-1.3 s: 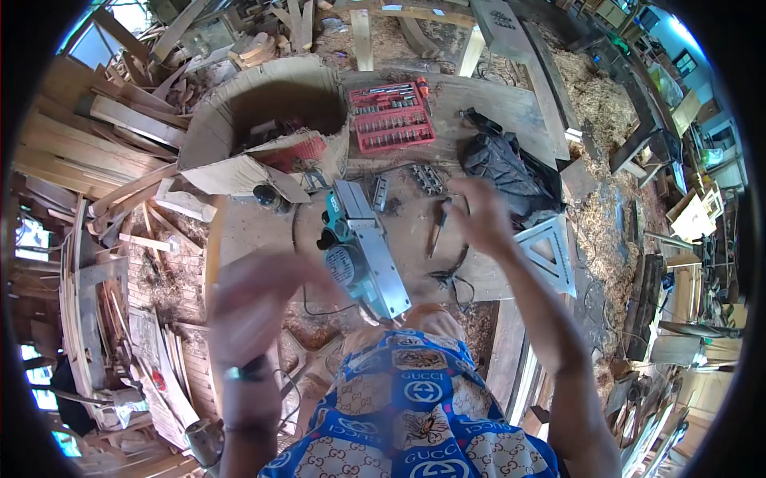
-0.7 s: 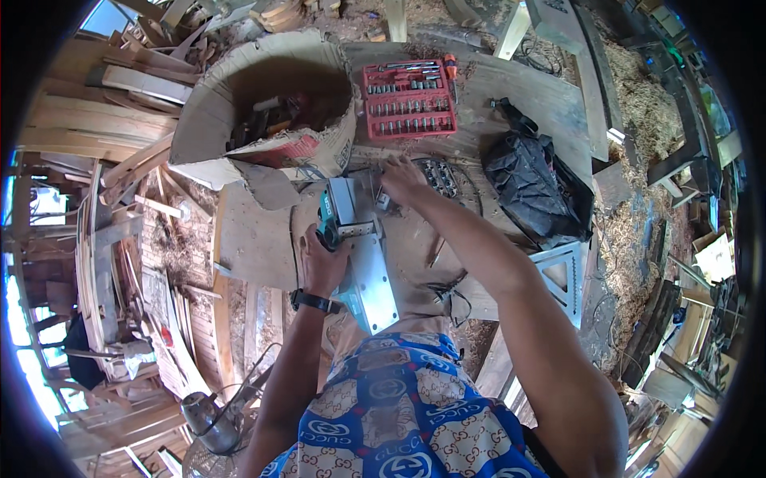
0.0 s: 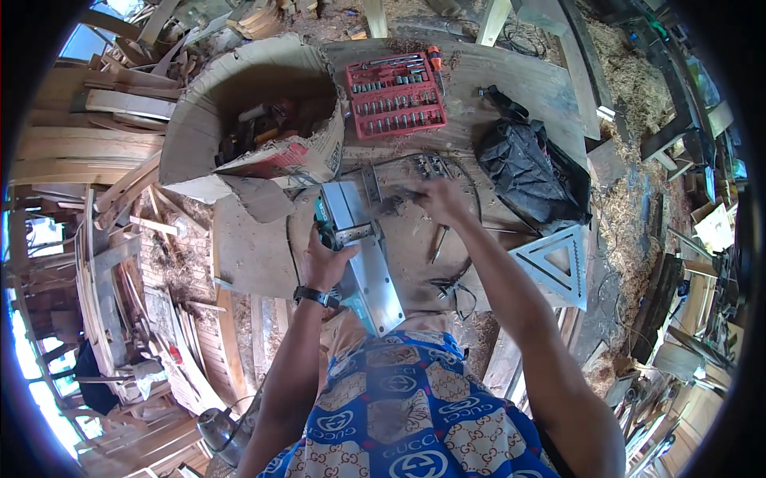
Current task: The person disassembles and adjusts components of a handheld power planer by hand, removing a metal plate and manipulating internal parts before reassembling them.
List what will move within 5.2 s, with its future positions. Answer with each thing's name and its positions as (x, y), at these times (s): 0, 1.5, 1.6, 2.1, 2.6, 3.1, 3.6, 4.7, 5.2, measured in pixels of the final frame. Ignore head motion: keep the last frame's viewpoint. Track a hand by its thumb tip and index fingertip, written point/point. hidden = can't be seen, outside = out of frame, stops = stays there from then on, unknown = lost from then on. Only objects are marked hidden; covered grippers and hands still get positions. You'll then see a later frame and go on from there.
teal electric hand planer: (359, 253) (357, 247) (357, 246) (354, 251) (342, 256) (357, 249) stops
silver planer blade plate: (405, 195) (406, 299) (406, 303) (387, 309) (376, 295) (364, 278) (368, 258) (367, 250) (374, 239)
left hand: (354, 247)/(328, 224) (351, 231)/(340, 203) (353, 232)/(345, 208) (342, 229)/(345, 224) (325, 238)/(338, 233) (335, 230)/(339, 222) (336, 229)/(336, 225) (339, 229)/(329, 221) (339, 227)/(329, 222)
right hand: (420, 199)/(424, 199) (387, 280)/(383, 277) (387, 283)/(384, 278) (379, 291)/(374, 284) (359, 295)/(354, 282) (380, 287)/(387, 281) (389, 263)/(394, 255) (390, 256)/(389, 253) (388, 251)/(391, 248)

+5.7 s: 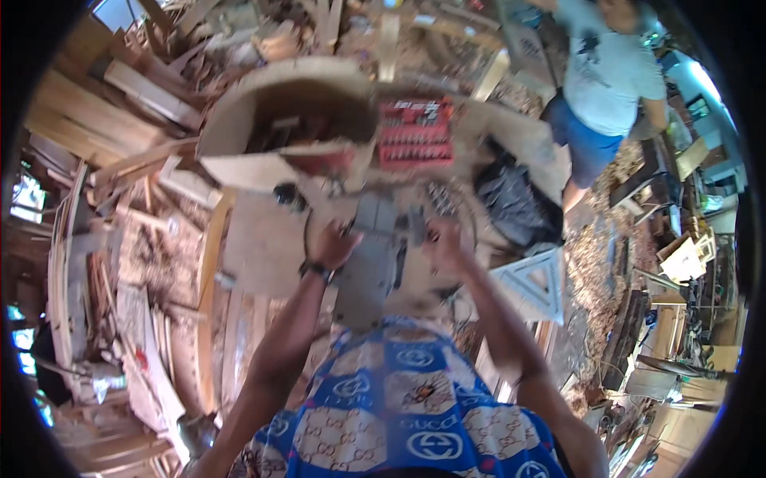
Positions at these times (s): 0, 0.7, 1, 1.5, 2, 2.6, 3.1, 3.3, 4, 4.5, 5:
silver planer blade plate: (416, 226) (369, 224) (371, 221) (373, 230) stops
left hand: (356, 237)/(345, 223) (356, 212)/(356, 219) (352, 213)/(353, 209) (353, 224)/(347, 222) (352, 231)/(343, 229) (351, 232)/(343, 230) (346, 239)/(332, 231) (344, 249)/(329, 240) (345, 248)/(337, 243) (345, 252)/(335, 246) (320, 304)/(320, 296)
right hand: (424, 244)/(427, 236) (396, 239)/(394, 231) (394, 233)/(393, 220) (396, 234)/(397, 227) (395, 238)/(395, 235) (394, 238)/(395, 233) (421, 272)/(422, 270) (440, 338)/(443, 336) (424, 351)/(419, 346) (441, 338)/(445, 336) (400, 257)/(404, 233)

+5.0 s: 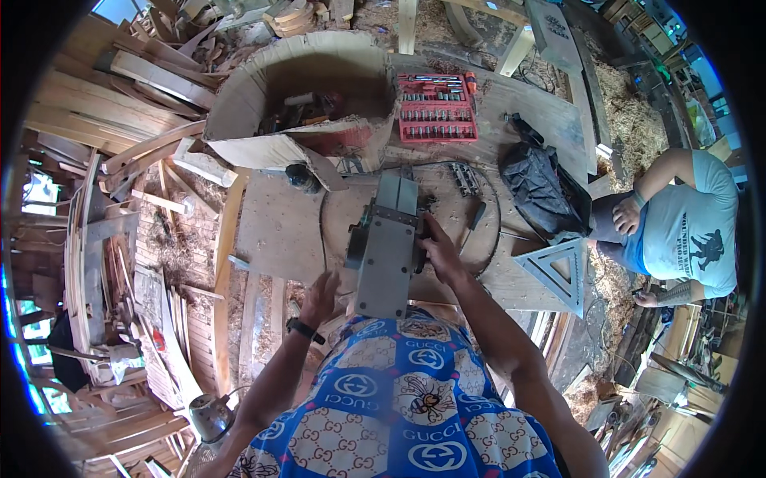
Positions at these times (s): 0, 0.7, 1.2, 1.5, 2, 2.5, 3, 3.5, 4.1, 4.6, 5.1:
left hand: (336, 286)/(336, 277) (345, 323)/(345, 321) (357, 322)/(358, 321) (361, 321)/(362, 321) (364, 319)/(366, 319) (363, 318)/(366, 318) (364, 315)/(367, 315) (369, 305)/(373, 305) (368, 306)/(372, 305) (363, 301)/(368, 299) (365, 296)/(370, 294)
right hand: (421, 240)/(425, 214) (406, 221)/(414, 213) (406, 227)/(417, 217) (405, 227)/(409, 218) (410, 228)/(421, 198) (410, 226)/(418, 199) (410, 228)/(422, 200) (408, 224)/(419, 199) (408, 226)/(422, 202) (419, 232)/(435, 211) (403, 241)/(421, 211)

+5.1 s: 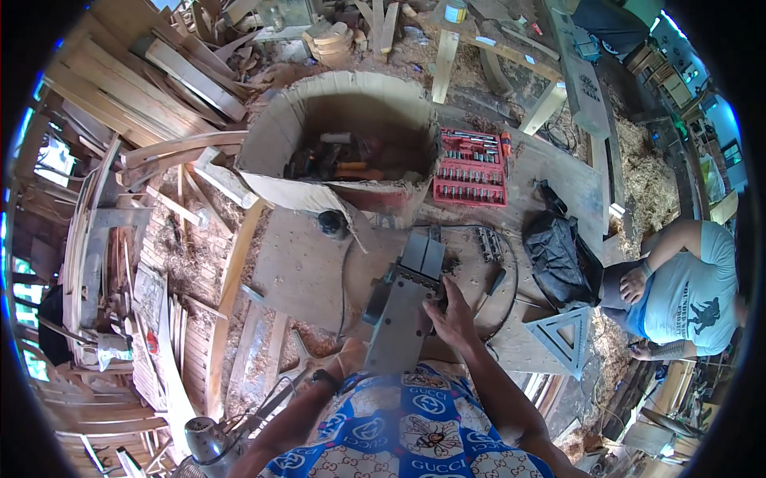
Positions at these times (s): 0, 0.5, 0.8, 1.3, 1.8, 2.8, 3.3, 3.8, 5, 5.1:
teal electric hand planer: (403, 304) (409, 300) (414, 295) (416, 279) (412, 286) (414, 278) stops
cigarette pack: hidden hidden hidden (372, 281) (366, 281) (431, 323) (442, 327) (442, 329) (414, 349) (419, 356)
left hand: (378, 346)/(383, 344) (349, 366)/(353, 363) (338, 357)/(341, 351) (362, 286)/(355, 271) (353, 292)/(355, 278) (433, 345)/(429, 307) (452, 345)/(449, 309) (452, 350)/(449, 314) (405, 353)/(400, 340) (410, 362)/(412, 340)
right hand: (427, 304)/(447, 275) (428, 310)/(445, 282) (421, 306)/(440, 274) (434, 292)/(443, 276) (435, 301)/(447, 287) (451, 341)/(459, 312) (455, 330)/(459, 325) (458, 335)/(457, 324) (576, 292)/(573, 285) (574, 294)/(572, 284)

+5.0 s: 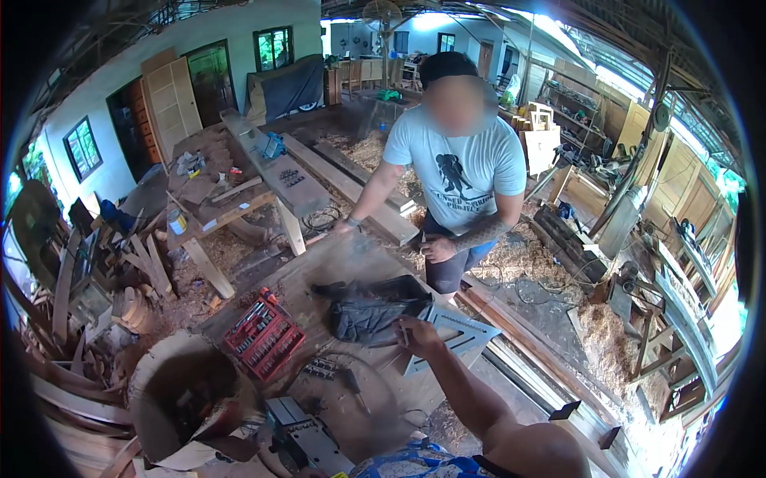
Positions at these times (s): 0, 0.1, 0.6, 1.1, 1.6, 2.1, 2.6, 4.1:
white cigarette: (403, 335) (406, 334) (418, 317) (414, 317) hidden hidden hidden hidden
left hand: outside/(328, 477) outside/(334, 471) outside outside outside outside outside (340, 472)/(330, 476)
right hand: (403, 320)/(397, 319) (404, 321)/(397, 317) (416, 310)/(413, 307) (426, 298)/(421, 299) (365, 388)/(362, 392) (332, 443)/(327, 449) (331, 440)/(320, 442) (331, 434)/(325, 432)

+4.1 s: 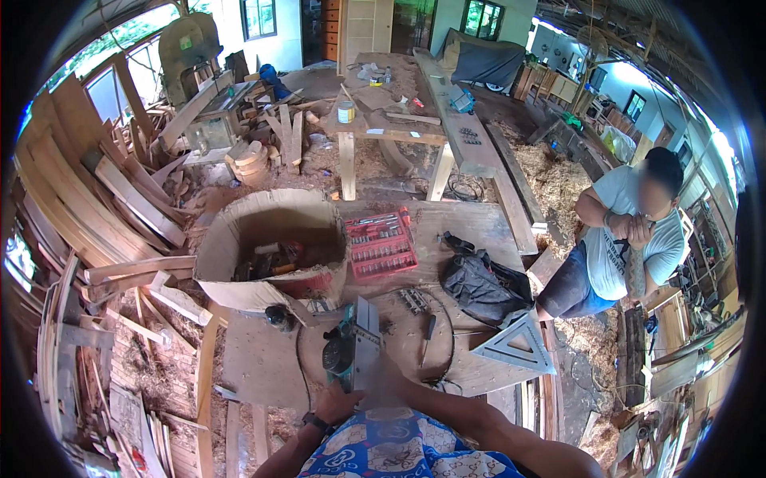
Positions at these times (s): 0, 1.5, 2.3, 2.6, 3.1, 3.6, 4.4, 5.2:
teal electric hand planer: (356, 347) (352, 356) (355, 356) (346, 357) (370, 363) stops
silver planer blade plate: (367, 337) (367, 337) (367, 337) (374, 339) (386, 342) stops
left hand: (364, 392)/(348, 391) (318, 348)/(311, 347) (335, 328)/(331, 329) (335, 329)/(332, 327) (363, 333)/(362, 336) (363, 331)/(360, 337) (367, 335)/(359, 341) (360, 339)/(360, 338)
right hand: (374, 358)/(368, 354) (372, 334)/(384, 333) (377, 337)/(388, 328) (368, 346)/(374, 332) (402, 355)/(406, 349) (401, 354)/(404, 357) (413, 348)/(414, 349) (418, 313)/(421, 313)

